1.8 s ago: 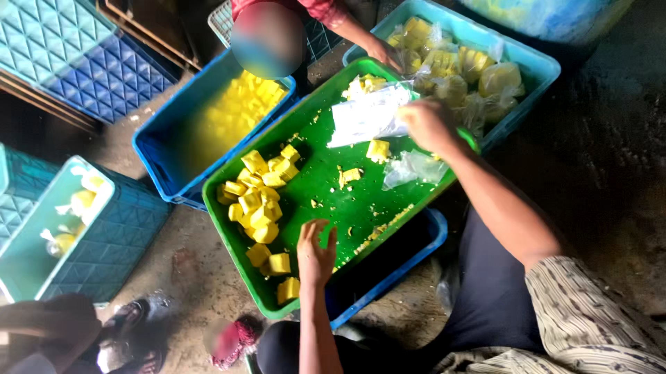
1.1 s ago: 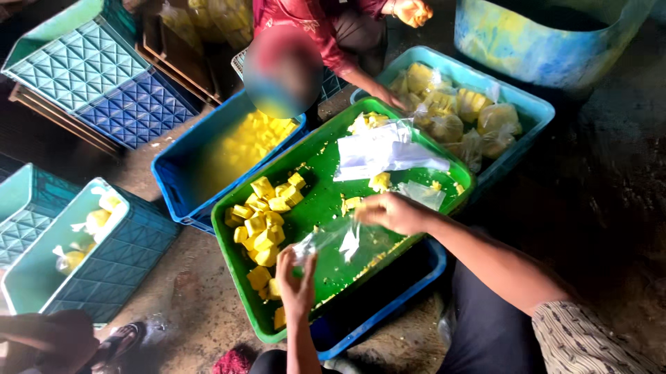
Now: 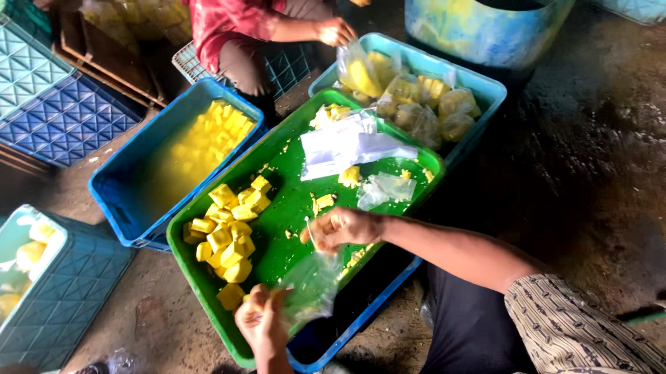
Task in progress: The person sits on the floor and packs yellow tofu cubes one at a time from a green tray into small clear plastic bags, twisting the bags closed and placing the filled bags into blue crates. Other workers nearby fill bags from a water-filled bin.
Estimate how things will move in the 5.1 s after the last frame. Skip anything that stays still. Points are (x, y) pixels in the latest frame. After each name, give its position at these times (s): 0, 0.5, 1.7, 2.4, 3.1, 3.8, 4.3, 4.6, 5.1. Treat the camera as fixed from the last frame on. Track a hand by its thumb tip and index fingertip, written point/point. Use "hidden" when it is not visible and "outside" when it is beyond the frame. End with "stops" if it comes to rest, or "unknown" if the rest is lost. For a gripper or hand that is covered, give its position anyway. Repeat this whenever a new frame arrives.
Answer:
clear plastic bag: (310, 283) (287, 283) (312, 262) (298, 258) (301, 263) (304, 274) (308, 272) (308, 260) (317, 267)
left hand: (276, 296)/(268, 317) (316, 278)/(294, 262) (294, 272)/(295, 253) (294, 266)/(293, 250) (300, 277)/(285, 267) (292, 272)/(275, 255) (295, 272)/(283, 254) (300, 285)/(280, 264) (301, 291)/(288, 276)
right hand: (323, 248)/(302, 238) (318, 273)/(316, 270) (331, 232)/(333, 233) (323, 241)/(314, 245) (318, 244)/(307, 233) (327, 283)/(297, 260) (330, 276)/(298, 259) (327, 224)/(310, 213) (336, 240)/(324, 230)

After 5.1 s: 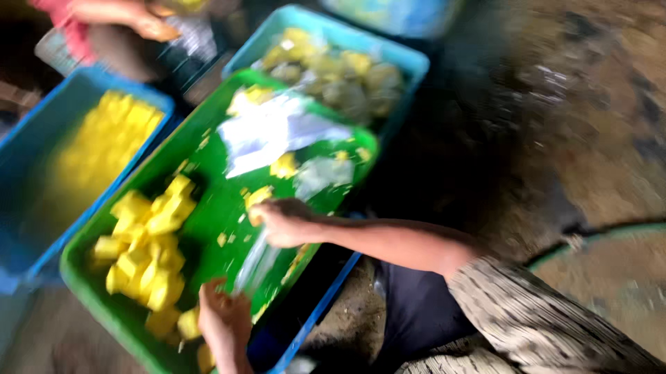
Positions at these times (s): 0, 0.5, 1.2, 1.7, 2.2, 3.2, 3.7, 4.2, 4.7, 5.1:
left hand: (242, 294)/(223, 281) (234, 282)/(225, 269) (238, 281)/(228, 268) stops
right hand: (273, 231)/(258, 222) (265, 230)/(254, 222) (264, 240)/(255, 226) (262, 244)/(254, 230) (262, 247)/(255, 233) (263, 248)/(257, 235) (264, 250)/(257, 236) (265, 251)/(257, 236) (264, 250)/(256, 236) (245, 250)/(237, 246)

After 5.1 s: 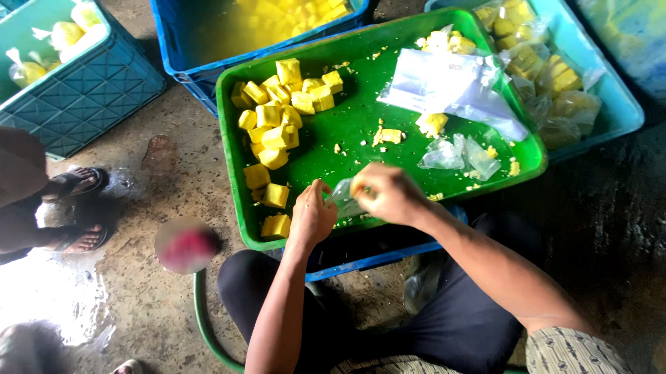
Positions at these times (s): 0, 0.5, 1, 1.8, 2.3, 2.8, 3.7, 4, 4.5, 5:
clear plastic bag: (347, 198) (358, 192) (361, 189) (359, 194) (355, 199) (343, 187) (355, 191) (357, 197) (349, 206) (337, 203)
crumbly yellow tofu chunk: (432, 124) (432, 120) (355, 99) (347, 120) (381, 149) (339, 196) (345, 192) hidden hidden hidden
handful of yellow tofu cubes: (322, 93) (322, 93) (322, 93) (322, 93) (322, 93) (322, 93) (308, 85) (308, 95) (338, 106) (342, 198)
left hand: (329, 203)/(326, 190) (344, 199)/(327, 190) (348, 193)/(332, 184) (344, 201)/(331, 191) (334, 206)/(325, 195) (325, 189)/(324, 189) (354, 193)/(337, 180) (346, 197)/(341, 183) (339, 195)/(331, 189) (332, 188)/(319, 175)
right hand: (358, 190)/(355, 182) (433, 119)/(445, 111) (348, 113)/(348, 82) (331, 135)/(335, 110) (373, 154)/(373, 142) (345, 208)/(343, 183) (305, 94)/(296, 62) (310, 106)/(288, 71) (327, 104)/(318, 92) (348, 209)/(336, 179)

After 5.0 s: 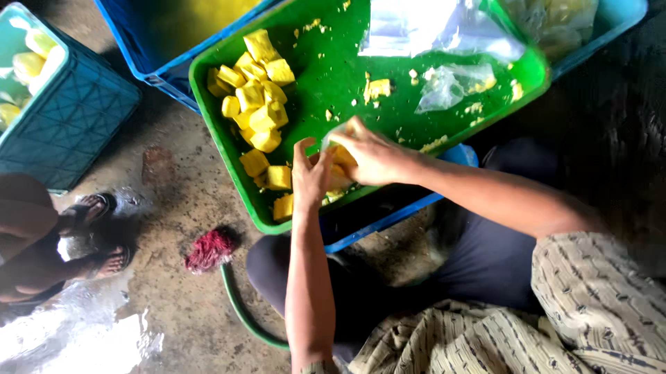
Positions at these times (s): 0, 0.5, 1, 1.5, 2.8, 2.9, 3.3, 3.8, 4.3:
clear plastic bag: (337, 166) (353, 157) (382, 157) (381, 148) (367, 170) (366, 172) (367, 174) (366, 175) (357, 176)
handful of yellow tofu cubes: (341, 159) (353, 157) (364, 155) (374, 153) (371, 167) (370, 168) (370, 171) (369, 171) (363, 171)
handful of yellow tofu cubes: (270, 59) (270, 59) (266, 54) (259, 36) (260, 59) (258, 61) (253, 60) (260, 63) (322, 97)
left hand: (329, 153)/(314, 142) (352, 160)/(343, 145) (381, 164)/(370, 154) (369, 162)/(355, 155) (361, 181)/(351, 167) (361, 183)/(352, 168) (362, 182)/(351, 169) (359, 183)/(348, 173) (336, 175)/(331, 169)
right hand: (350, 169)/(330, 140) (357, 147)/(354, 140) (276, 70)/(257, 34) (250, 35)/(265, 25) (236, 43)/(250, 33) (231, 54)/(249, 30) (215, 46)/(239, 58) (233, 45)/(236, 52) (321, 121)/(320, 104)

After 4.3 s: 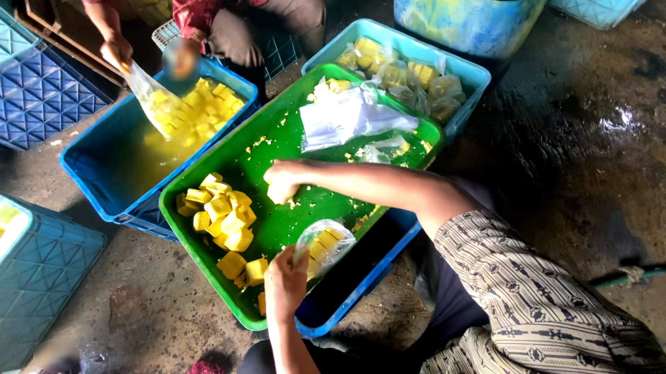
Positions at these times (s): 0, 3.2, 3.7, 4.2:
clear plastic bag: (324, 246) hidden (299, 209) (299, 208)
handful of yellow tofu cubes: (277, 191) hidden (316, 194) (314, 210)
left hand: (305, 250)/(300, 247) (294, 200)/(287, 194) (307, 213)/(300, 220) (307, 208)/(301, 222)

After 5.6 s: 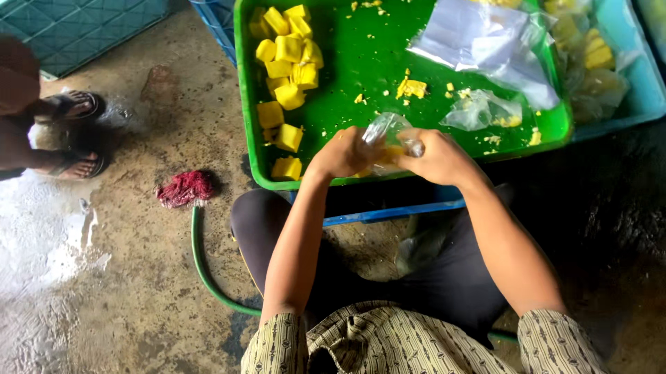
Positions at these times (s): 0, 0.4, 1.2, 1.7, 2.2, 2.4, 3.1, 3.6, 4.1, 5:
clear plastic bag: (389, 144) (389, 147) (389, 141) (395, 140) (395, 154) (393, 159) (373, 165) (391, 164) (386, 164) (619, 83)
pair of yellow tofu cubes: (307, 66) (307, 66) (302, 56) (312, 51) (326, 48) (323, 71) (370, 171) (391, 166) (392, 165) hidden
left hand: (382, 152)/(375, 145) (394, 166)/(377, 150) (372, 154)/(367, 135) (377, 149)/(370, 127) (376, 157)/(370, 132) (370, 164)/(369, 133) (358, 161)/(357, 148) (366, 173)/(372, 152) (385, 168)/(369, 141) (338, 150)/(329, 131)
right hand: (399, 162)/(401, 138) (402, 145)/(403, 146) (285, 61)/(300, 56) (296, 52)/(291, 16) (309, 37)/(312, 18) (316, 86)/(313, 58) (367, 180)/(372, 151) (393, 170)/(403, 147) (408, 154)/(406, 145) (657, 18)/(647, 25)

